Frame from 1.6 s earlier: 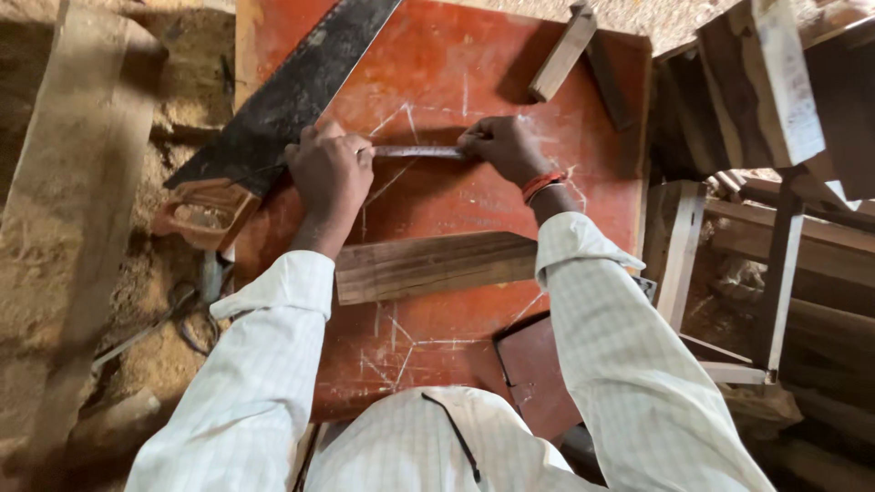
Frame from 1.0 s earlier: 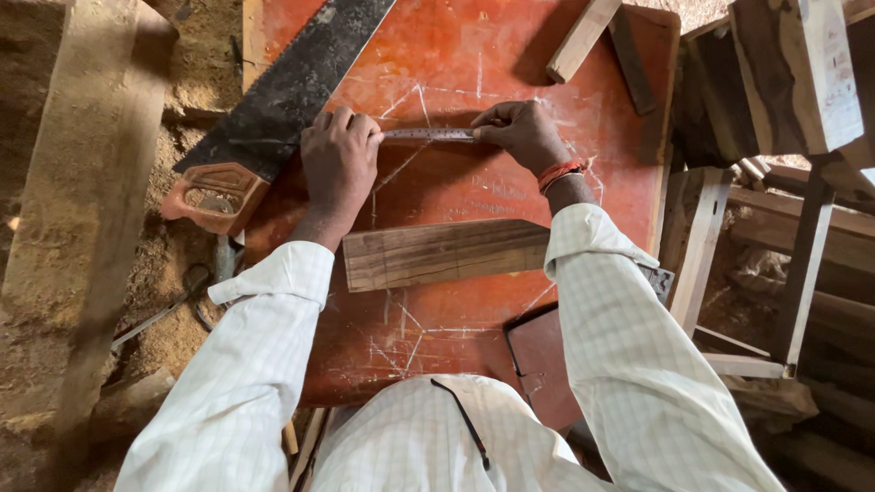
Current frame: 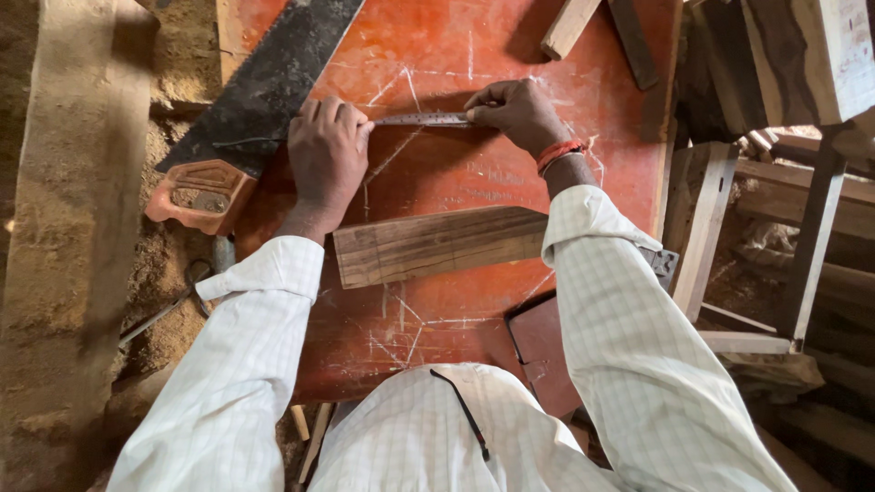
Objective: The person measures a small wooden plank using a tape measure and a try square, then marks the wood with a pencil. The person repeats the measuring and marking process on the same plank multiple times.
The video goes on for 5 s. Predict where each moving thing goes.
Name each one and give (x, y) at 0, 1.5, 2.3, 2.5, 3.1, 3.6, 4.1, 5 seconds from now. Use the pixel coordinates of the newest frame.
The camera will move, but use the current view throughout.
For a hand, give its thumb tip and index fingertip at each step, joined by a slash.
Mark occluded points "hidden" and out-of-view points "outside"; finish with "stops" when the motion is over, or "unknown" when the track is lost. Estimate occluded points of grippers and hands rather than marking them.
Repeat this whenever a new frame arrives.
tape measure: (410, 119) (413, 123) (413, 123) (413, 122) (413, 120) (413, 120) (414, 120) (369, 280)
left hand: (374, 124)/(358, 125) (376, 126)/(360, 131) (375, 126)/(360, 131) (375, 126)/(360, 131) (376, 124)/(361, 129) (376, 122)/(361, 129) (375, 123)/(361, 129) (333, 294)/(321, 289)
right hand: (471, 115)/(471, 109) (473, 117)/(474, 113) (473, 118)/(472, 114) (472, 117)/(472, 114) (473, 117)/(474, 113) (472, 115)/(473, 111) (473, 116)/(474, 111) (489, 257)/(481, 240)

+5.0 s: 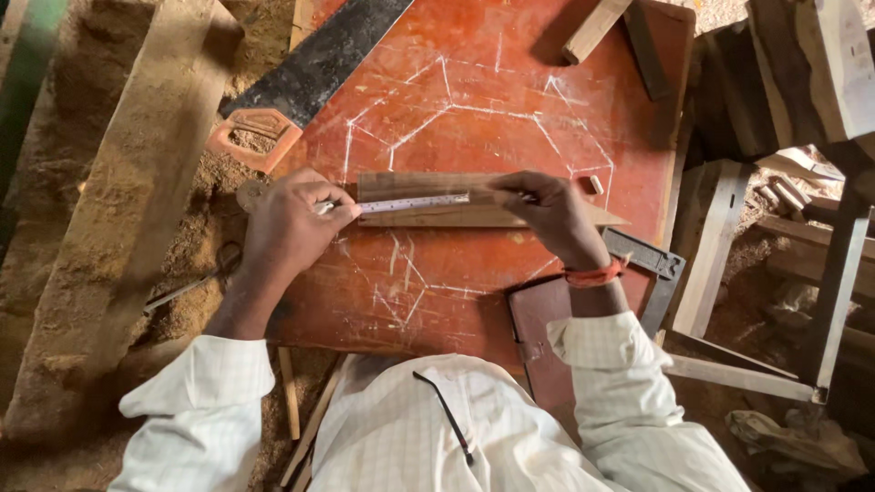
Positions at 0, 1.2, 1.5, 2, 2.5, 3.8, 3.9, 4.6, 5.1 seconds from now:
tape measure: (390, 205) (351, 245) (401, 219) (402, 216) (407, 221) stops
short pencil: hidden (526, 306) (530, 318) (585, 309) (507, 219) hidden hidden hidden hidden
left hand: (357, 211)/(347, 206) (320, 256)/(312, 254) (364, 226)/(353, 221) (373, 221)/(365, 218) (373, 225)/(368, 220) (382, 224)/(378, 223) stops
right hand: (498, 197)/(492, 186) (528, 316)/(529, 295) (519, 319)/(516, 304) (573, 310)/(572, 293) (488, 217)/(486, 196) (470, 217)/(472, 206) (472, 216)/(474, 206) (512, 199)/(498, 184) (529, 196)/(529, 160)

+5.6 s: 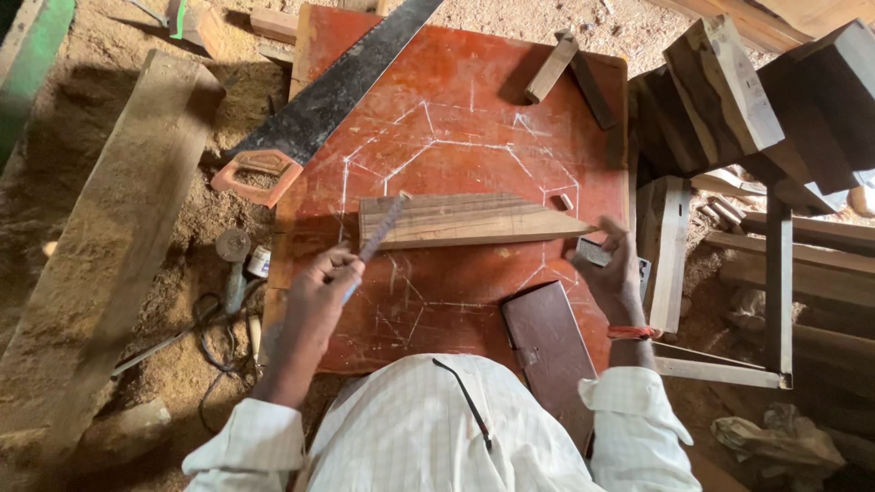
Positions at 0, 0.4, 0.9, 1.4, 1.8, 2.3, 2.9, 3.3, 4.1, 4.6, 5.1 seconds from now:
tape measure: (373, 243) (429, 249) (426, 214) (424, 208) (340, 227) (375, 249) (383, 242) (395, 232) (430, 231) (424, 240) (425, 237)
wooden plank with a pointed end: (465, 220) (467, 227) (420, 241) (407, 230) (408, 226) (416, 234) (416, 229) (419, 229) (406, 224) stops
left hand: (359, 270)/(359, 273) (417, 270)/(416, 265) (411, 231)/(410, 231) (405, 216)/(407, 212) (305, 243)/(303, 241) (347, 264)/(339, 260) (356, 256)/(346, 256) (370, 243)/(360, 241) (400, 238)/(396, 241) (401, 245)/(395, 246) (403, 248)/(395, 249)
right hand: (575, 252)/(602, 243) (587, 245)/(601, 246) (481, 368)/(485, 364) (352, 395)/(354, 364) (470, 313)/(476, 312) (530, 220)/(537, 212) (526, 222)/(530, 237) (527, 223)/(526, 230) (545, 277)/(550, 296) (526, 291)/(541, 308) (519, 265)/(510, 245)

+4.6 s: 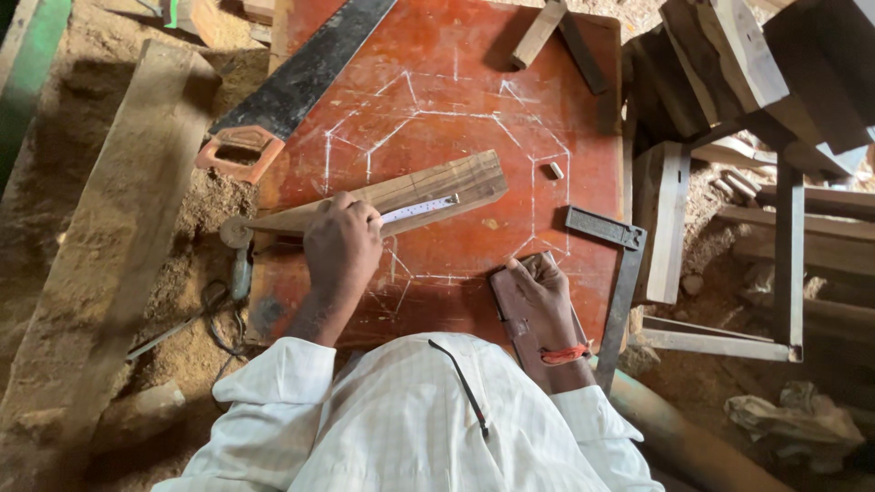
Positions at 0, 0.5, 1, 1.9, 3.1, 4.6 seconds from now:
short pencil: hidden hidden (507, 221) (501, 165) (506, 169) (511, 171)
right hand: (513, 263)/(529, 280) (504, 236)/(496, 216) (511, 234)/(504, 215) (466, 199)/(466, 194) stops

